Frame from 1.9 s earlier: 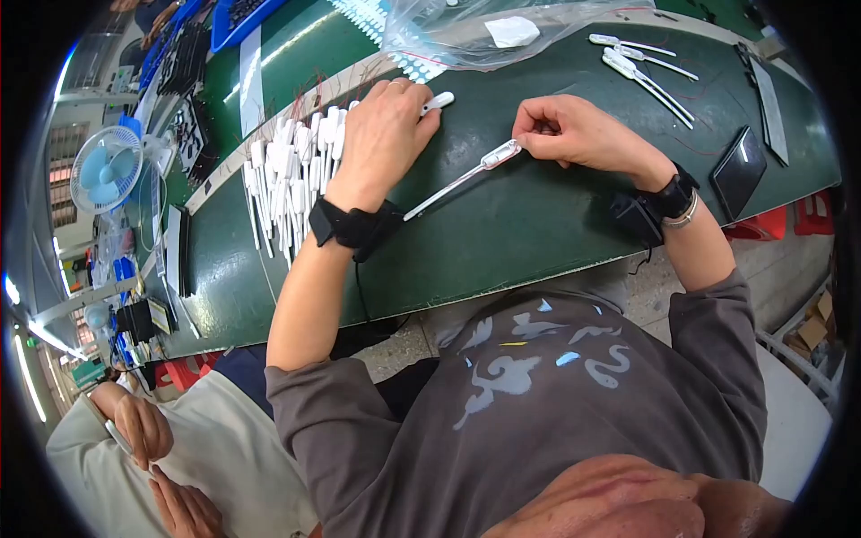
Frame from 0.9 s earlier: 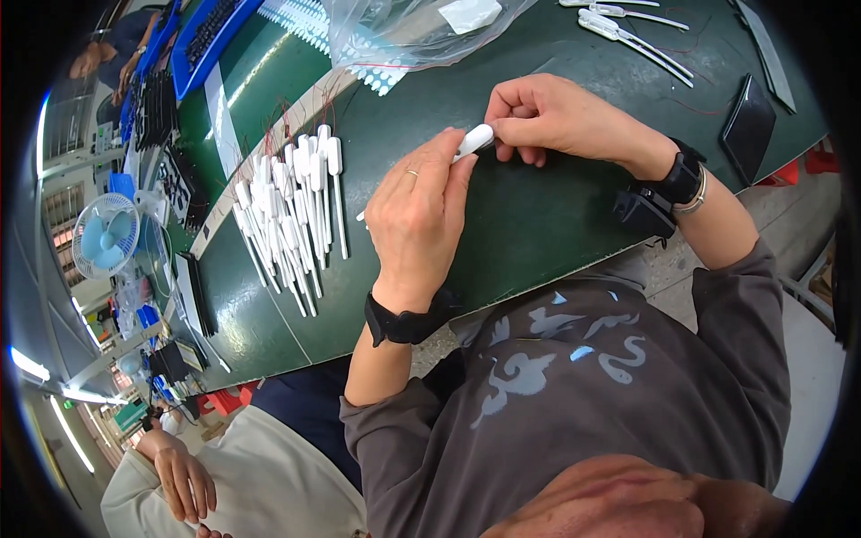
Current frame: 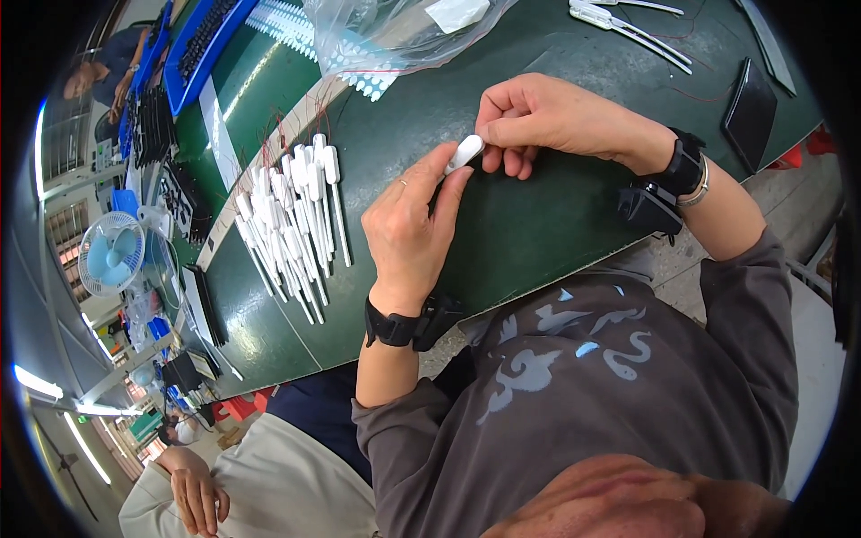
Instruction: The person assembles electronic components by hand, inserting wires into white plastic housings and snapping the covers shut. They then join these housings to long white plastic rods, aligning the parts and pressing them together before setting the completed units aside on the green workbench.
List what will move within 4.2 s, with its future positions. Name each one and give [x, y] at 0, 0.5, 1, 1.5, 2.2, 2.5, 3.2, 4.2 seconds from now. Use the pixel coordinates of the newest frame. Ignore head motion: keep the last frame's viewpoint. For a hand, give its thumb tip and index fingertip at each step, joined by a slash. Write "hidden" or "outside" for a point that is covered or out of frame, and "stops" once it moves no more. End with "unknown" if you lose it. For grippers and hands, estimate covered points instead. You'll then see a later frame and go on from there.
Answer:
white long-stemmed housing with red and black wires: [452, 167] [451, 162] [453, 156] [466, 160] [444, 164] [458, 175] [478, 190] [504, 205]
white long-stemmed plastic cover: [456, 160] [454, 156] [452, 150] [464, 154] [447, 163] [456, 172] [477, 189] [504, 205]
left hand: [461, 174]/[451, 149] [452, 169]/[445, 146] [438, 172]/[433, 146] [444, 178]/[444, 152] [452, 180]/[435, 155] [451, 184]/[452, 155] [486, 203]/[477, 191] [440, 178]/[444, 181]
right hand: [482, 135]/[489, 149] [477, 130]/[483, 145] [478, 134]/[479, 140] [489, 161]/[480, 142] [495, 143]/[481, 118] [473, 181]/[453, 152] [485, 189]/[471, 183] [494, 202]/[486, 194]

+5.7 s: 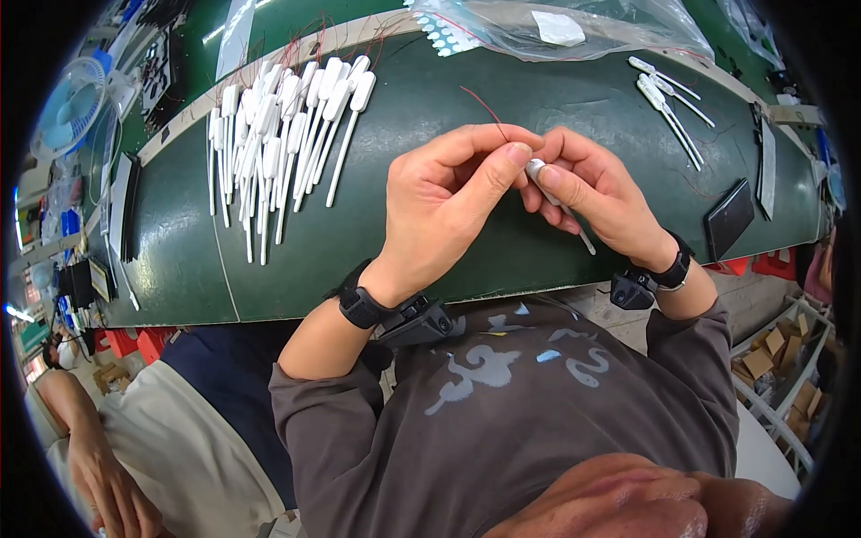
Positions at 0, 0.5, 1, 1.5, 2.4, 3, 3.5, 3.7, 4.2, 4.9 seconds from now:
white long-stemmed housing with red and black wires: [549, 188] [534, 175] [530, 188] [530, 197] [554, 165] [549, 174] [547, 174] [546, 170] [551, 155] [563, 189]
white long-stemmed plastic cover: [549, 188] [534, 175] [530, 188] [530, 197] [553, 168] [548, 177] [546, 176] [545, 172] [551, 157] [563, 192]
left hand: [516, 151]/[531, 141] [491, 139]/[485, 190] [500, 157]/[478, 201] [505, 166]/[476, 204] [530, 166]/[533, 146] [527, 174]/[529, 159] [521, 171]/[524, 159] [518, 161]/[528, 145] [547, 182]/[544, 152] [548, 198]/[553, 173]
right hand: [543, 168]/[533, 176] [540, 176]/[528, 179] [536, 187]/[529, 188] [538, 187]/[533, 195] [544, 183]/[544, 155] [536, 192]/[540, 168] [534, 188]/[535, 168] [534, 182]/[533, 160] [562, 164]/[545, 145] [558, 201]/[547, 177]

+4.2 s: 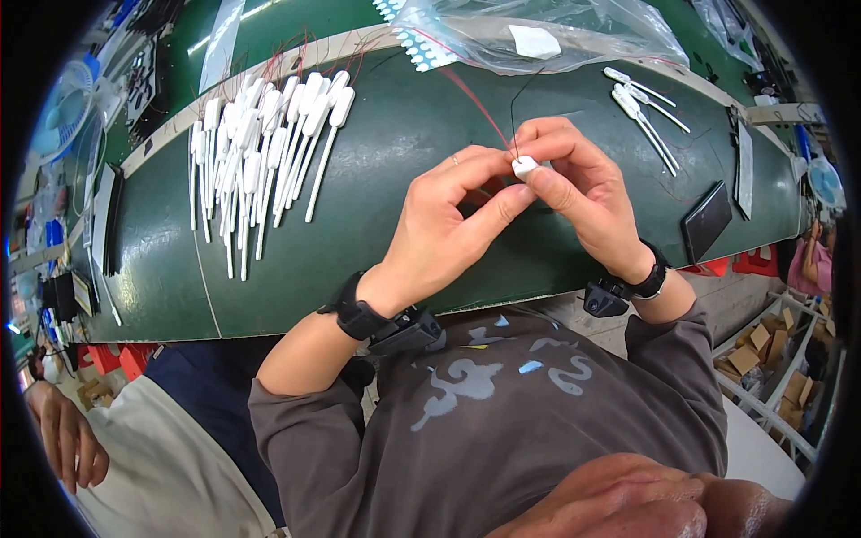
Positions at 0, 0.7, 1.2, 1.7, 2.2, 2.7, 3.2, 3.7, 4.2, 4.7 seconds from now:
white long-stemmed housing with red and black wires: [526, 167] [538, 200] [537, 162] [528, 164] [532, 193] [520, 187] [523, 220] [525, 223] [524, 229] [531, 232]
white long-stemmed plastic cover: [526, 169] [538, 203] [537, 162] [528, 164] [532, 193] [520, 187] [523, 220] [525, 223] [524, 229] [531, 232]
left hand: [522, 194]/[519, 164] [524, 209]/[528, 185] [493, 148]/[487, 133] [481, 148]/[505, 173] [450, 115]/[477, 128] [525, 194]/[515, 186] [493, 147]/[499, 155] [474, 125]/[466, 136] [442, 110]/[449, 119] [411, 99]/[445, 99]
right hand: [536, 176]/[520, 158] [532, 212]/[521, 188] [548, 168]/[520, 165] [533, 160]/[508, 163] [532, 138]/[501, 145] [532, 154]/[513, 141] [516, 176]/[509, 174] [507, 175]/[498, 181] [506, 181]/[497, 186] [514, 180]/[500, 187]

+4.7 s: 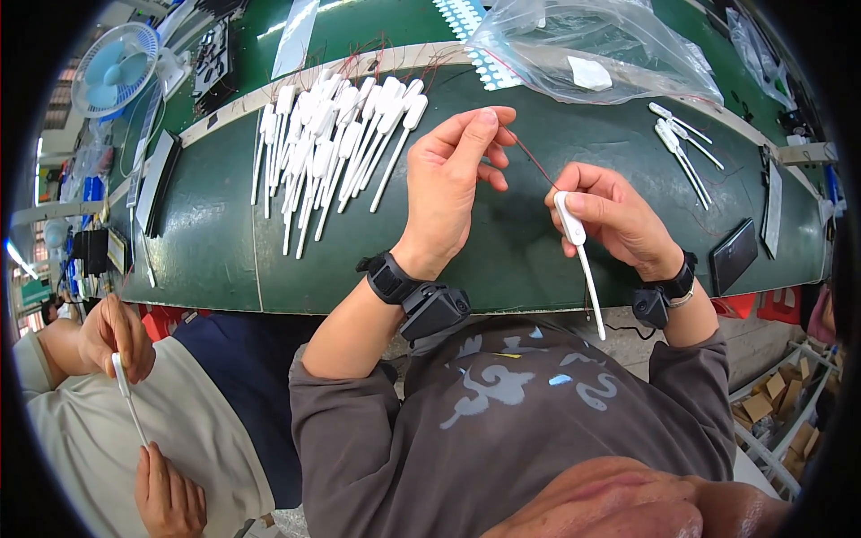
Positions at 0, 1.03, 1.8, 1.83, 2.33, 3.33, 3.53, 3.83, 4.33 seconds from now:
white long-stemmed housing with red and black wires: [577, 243] [576, 249] [550, 175] [551, 176] [552, 197] [554, 216] stops
white long-stemmed plastic cover: [577, 243] [576, 249] [551, 177] [552, 178] [552, 197] [554, 216] stops
left hand: [486, 113]/[513, 117] [495, 112]/[504, 140] [556, 187]/[545, 181] [556, 189]/[545, 183] [559, 191]/[556, 193] [559, 210]/[557, 213] stops
right hand: [567, 196]/[553, 202] [557, 208]/[556, 212] [575, 169]/[561, 152] [574, 170]/[560, 154] [573, 169]/[555, 159] [616, 120]/[585, 117] [621, 118]/[587, 110] [625, 114]/[589, 100] [604, 120]/[571, 116]

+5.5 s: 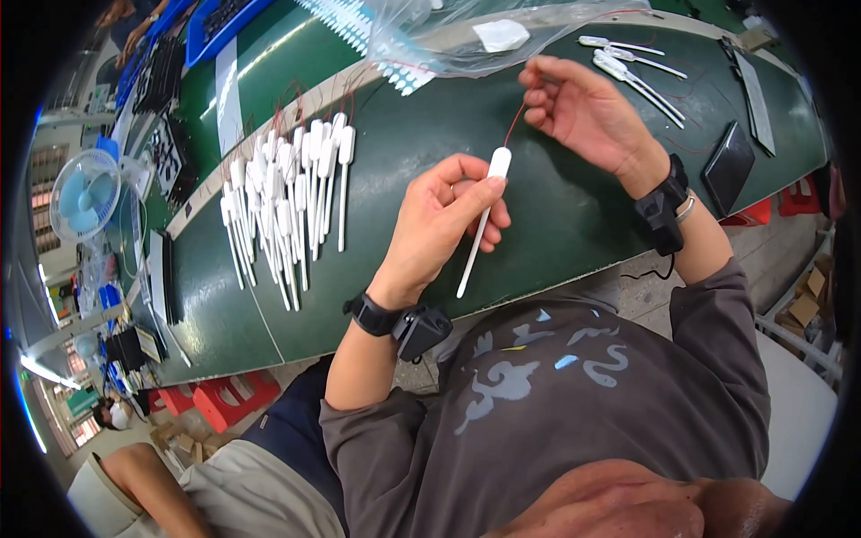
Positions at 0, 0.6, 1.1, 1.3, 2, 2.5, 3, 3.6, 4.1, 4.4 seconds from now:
white long-stemmed housing with red and black wires: [492, 187] [489, 186] [488, 127] [481, 127] [472, 151] stops
white long-stemmed plastic cover: [492, 187] [489, 186] [488, 127] [481, 127] [472, 151] stops
left hand: [495, 179]/[498, 184] [492, 196]/[483, 189] [386, 138]/[374, 121] [419, 144]/[415, 129] [470, 158]/[472, 151] [471, 161]/[474, 151] [475, 157]/[480, 150] [432, 145]/[433, 136] [472, 152]/[454, 141] [476, 153]/[456, 139]
right hand: [549, 65]/[533, 69] [517, 176]/[501, 163] [500, 152]/[488, 150] [496, 134]/[478, 147] [493, 156]/[475, 169] [490, 169]/[476, 162] [496, 166]/[482, 152] [490, 159]/[487, 154] stops

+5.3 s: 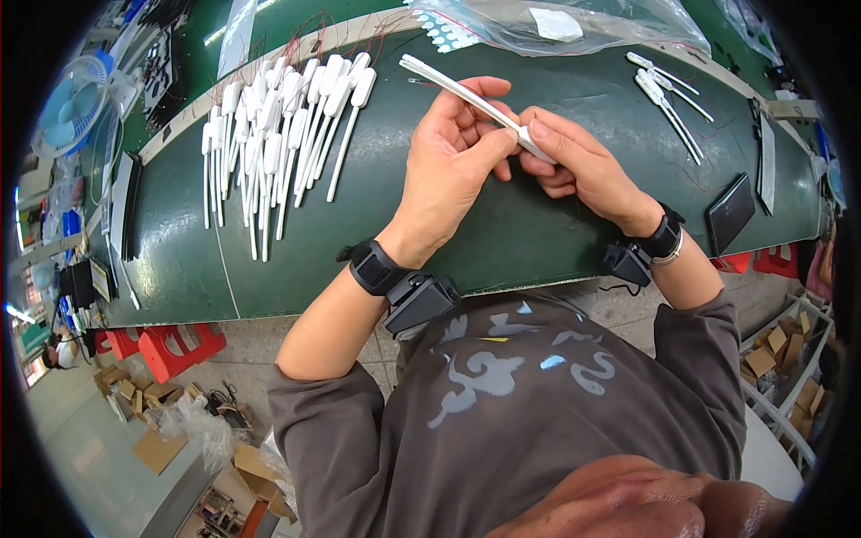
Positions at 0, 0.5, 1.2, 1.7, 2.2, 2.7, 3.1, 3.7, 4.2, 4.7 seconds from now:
white long-stemmed housing with red and black wires: [517, 129] [519, 126] [512, 133] [515, 133] [518, 133] [510, 140] [509, 135] [519, 127] [528, 116] [529, 109]
white long-stemmed plastic cover: [517, 129] [519, 126] [512, 133] [515, 134] [517, 135] [510, 141] [508, 137] [519, 127] [528, 119] [526, 112]
left hand: [516, 132]/[502, 89] [512, 128]/[497, 79] [512, 141]/[498, 90] [514, 139]/[504, 95] [517, 139]/[504, 106] [515, 145]/[498, 104] [508, 139]/[490, 88] [380, 68]/[355, 46] [405, 67]/[401, 50] [426, 82]/[428, 76]
right hand: [535, 123]/[517, 150] [538, 117]/[517, 151] [518, 154]/[508, 137] [525, 152]/[513, 135] [524, 152]/[515, 135] [524, 147]/[511, 149] [526, 140]/[512, 163] [525, 140]/[513, 142] [531, 133]/[530, 114] [534, 124]/[537, 105]

